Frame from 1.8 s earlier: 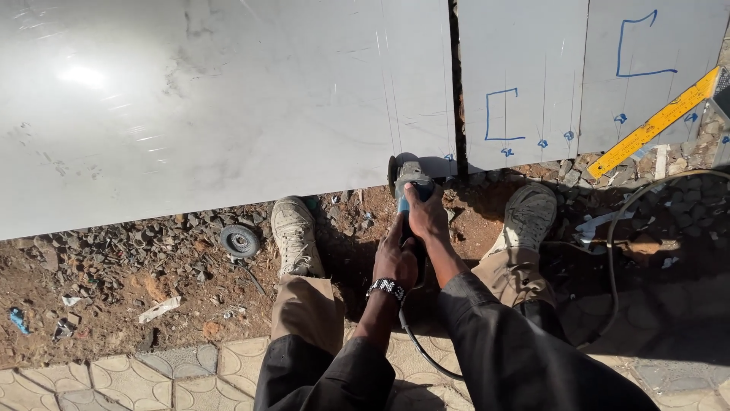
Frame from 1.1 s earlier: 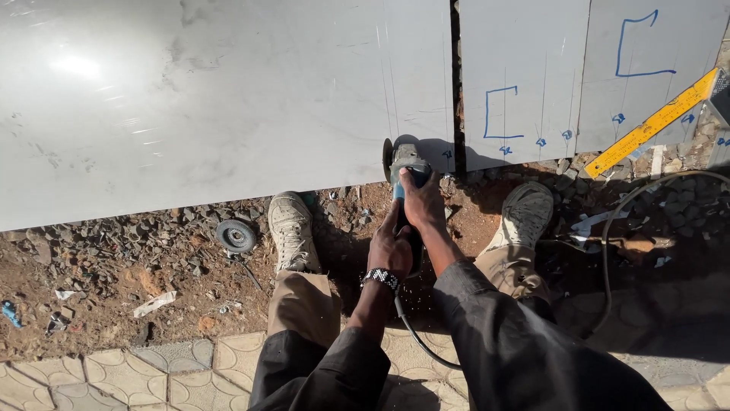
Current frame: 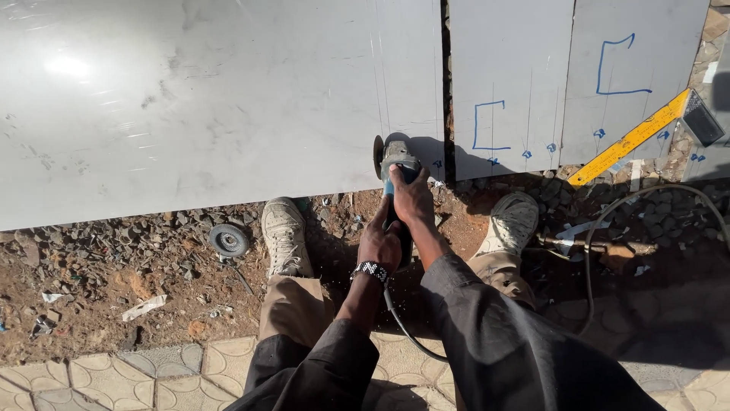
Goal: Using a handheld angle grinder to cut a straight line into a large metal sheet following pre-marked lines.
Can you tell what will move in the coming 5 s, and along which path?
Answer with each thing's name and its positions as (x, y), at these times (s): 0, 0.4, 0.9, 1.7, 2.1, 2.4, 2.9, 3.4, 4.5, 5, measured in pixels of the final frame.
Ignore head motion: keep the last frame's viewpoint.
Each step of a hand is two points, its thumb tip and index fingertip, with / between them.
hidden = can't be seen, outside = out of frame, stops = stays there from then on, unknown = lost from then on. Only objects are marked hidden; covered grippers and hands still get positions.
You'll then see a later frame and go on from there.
corded angle grinder: (397, 179) (398, 183) (402, 176) (402, 180) (401, 176) (396, 167) (396, 160) (399, 168) (396, 152) (398, 157)
left hand: (400, 226)/(392, 197) (402, 226)/(394, 199) (402, 220)/(395, 193) (416, 217)/(398, 174) (411, 239)/(392, 183) (408, 233)/(388, 175) (408, 224)/(389, 174) (411, 228)/(392, 178) (411, 215)/(388, 163) (415, 215)/(391, 165)
right hand: (388, 167)/(420, 172) (389, 171)/(421, 175) (394, 162)/(424, 167) (397, 165)/(420, 172) (395, 160)/(421, 167) (388, 151)/(420, 156) (388, 146)/(422, 151) (394, 152)/(420, 159) (388, 138)/(421, 142) (390, 142)/(424, 148)

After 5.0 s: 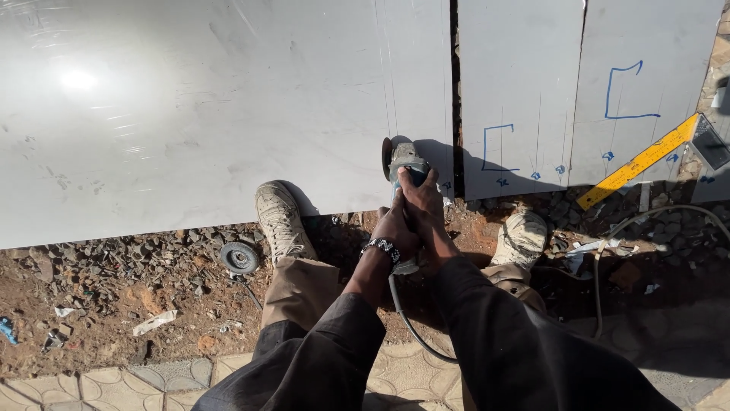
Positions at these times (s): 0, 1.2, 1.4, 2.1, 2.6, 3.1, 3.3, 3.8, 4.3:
corded angle grinder: (405, 183) (405, 174) (403, 166) (402, 160) (399, 160) (397, 178) (399, 171) (402, 148) (403, 145)
left hand: (422, 241)/(397, 190) (418, 237)/(396, 182) (417, 229)/(395, 176) (415, 223)/(394, 169) (411, 215)/(391, 171) (413, 251)/(391, 186) (412, 238)/(393, 181) (417, 220)/(396, 163) (420, 213)/(399, 159)
right hand: (397, 169)/(430, 172) (400, 158)/(425, 165) (397, 151)/(426, 157) (395, 142)/(422, 152) (393, 144)/(421, 153) (393, 161)/(419, 172) (391, 155)/(420, 167) (396, 129)/(422, 141) (397, 126)/(422, 138)

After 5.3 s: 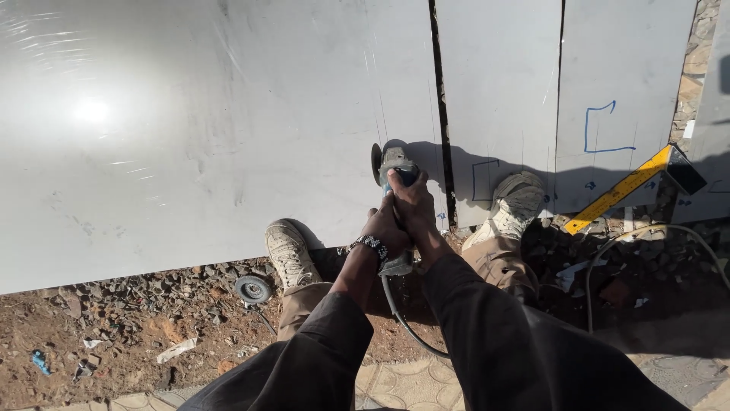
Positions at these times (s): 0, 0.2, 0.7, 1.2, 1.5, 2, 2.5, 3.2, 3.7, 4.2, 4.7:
corded angle grinder: (395, 184) (396, 185) (397, 187) (397, 182) (396, 179) (395, 173) (396, 177) (392, 165) (393, 170) (394, 168) (390, 154)
left hand: (413, 247)/(391, 195) (413, 249)/(391, 196) (414, 250)/(393, 199) (417, 249)/(393, 192) (414, 246)/(391, 190) (412, 237)/(389, 183) (415, 238)/(390, 187) (410, 231)/(385, 174) (410, 233)/(387, 179) (410, 234)/(389, 179) (406, 221)/(384, 165)
right hand: (389, 170)/(413, 175) (390, 171)/(413, 176) (393, 174)/(417, 177) (392, 168)/(418, 171) (391, 165)/(417, 168) (390, 160)/(413, 164) (392, 163)/(415, 170) (385, 150)/(412, 154) (389, 154)/(414, 157) (389, 153)/(411, 160) (383, 138)/(408, 145)

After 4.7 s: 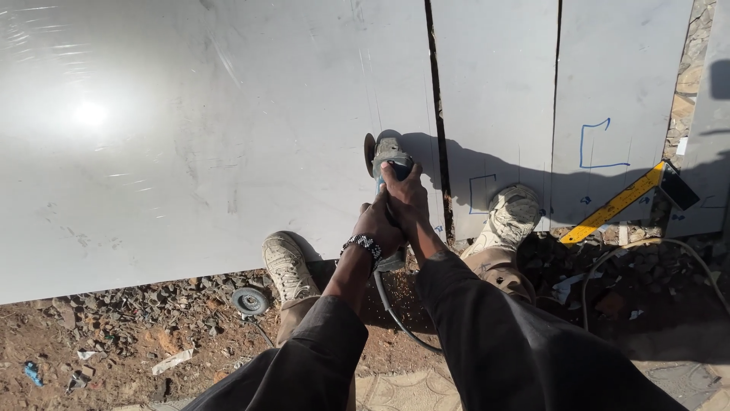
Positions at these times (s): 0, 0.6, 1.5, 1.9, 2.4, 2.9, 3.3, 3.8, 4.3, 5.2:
corded angle grinder: (389, 177) (389, 175) (414, 195) (402, 190) (394, 171) (392, 158) (391, 158) (394, 165) (391, 151) (389, 145)
left hand: (405, 243)/(383, 187) (406, 244)/(383, 186) (453, 259)/(411, 189) (427, 246)/(391, 185) (418, 232)/(383, 172) (418, 228)/(381, 161) (416, 227)/(383, 165) (410, 225)/(385, 168) (414, 215)/(382, 153) (412, 214)/(378, 147)
right hand: (382, 162)/(407, 168) (381, 162)/(405, 167) (405, 177)/(429, 182) (396, 176)/(420, 182) (392, 161)/(414, 165) (386, 144)/(409, 152) (385, 146)/(410, 152) (390, 152)/(413, 160) (385, 137)/(409, 146) (384, 133)/(411, 139)

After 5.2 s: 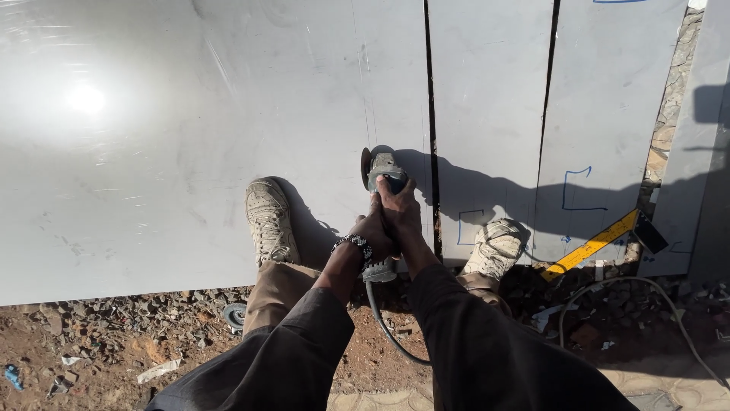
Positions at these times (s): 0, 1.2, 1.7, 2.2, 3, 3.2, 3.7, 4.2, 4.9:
corded angle grinder: (383, 191) (384, 186) (382, 180) (382, 177) (378, 164) (378, 164) (378, 157) (374, 165) (376, 155)
left hand: (402, 261)/(373, 193) (412, 250)/(371, 190) (403, 250)/(372, 185) (399, 245)/(372, 183) (398, 239)/(367, 169) (397, 240)/(368, 171) (396, 232)/(368, 160) (395, 225)/(365, 161) (395, 220)/(370, 159)
right hand: (380, 178)/(404, 182) (379, 178)/(406, 179) (377, 170)/(403, 174) (373, 172)/(406, 170) (369, 150)/(403, 155) (368, 153)/(401, 158) (370, 144)/(403, 150) (370, 149)/(398, 157) (370, 136)/(398, 150)

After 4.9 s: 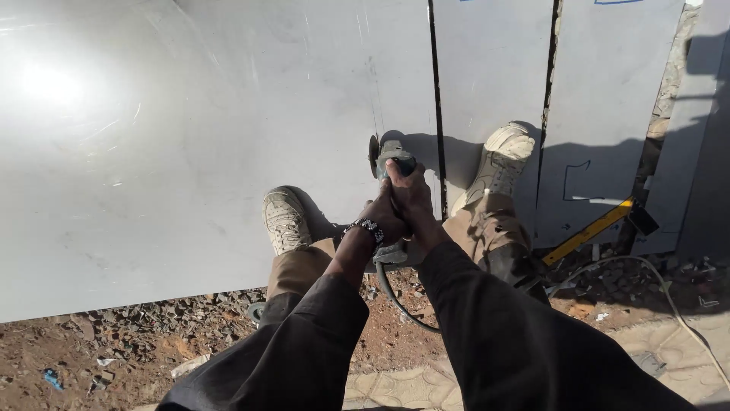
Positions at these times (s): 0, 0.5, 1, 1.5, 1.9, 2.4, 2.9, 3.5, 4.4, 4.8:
corded angle grinder: (392, 177) (398, 166) (396, 153) (397, 161) (396, 159) (395, 148) (398, 152) (393, 140) stops
left hand: (414, 238)/(387, 179) (423, 208)/(388, 172) (422, 213)/(388, 159) (423, 186)/(378, 164) (418, 220)/(384, 165) (417, 216)/(384, 157) (420, 219)/(386, 162) (414, 213)/(381, 155) (417, 208)/(387, 151) (420, 207)/(387, 149)
right hand: (387, 161)/(411, 168) (391, 155)/(414, 160) (389, 138)/(411, 146) (391, 147)/(412, 154) (393, 143)/(412, 149) (392, 132)/(412, 141) (394, 137)/(414, 144) (387, 124)/(410, 133) stops

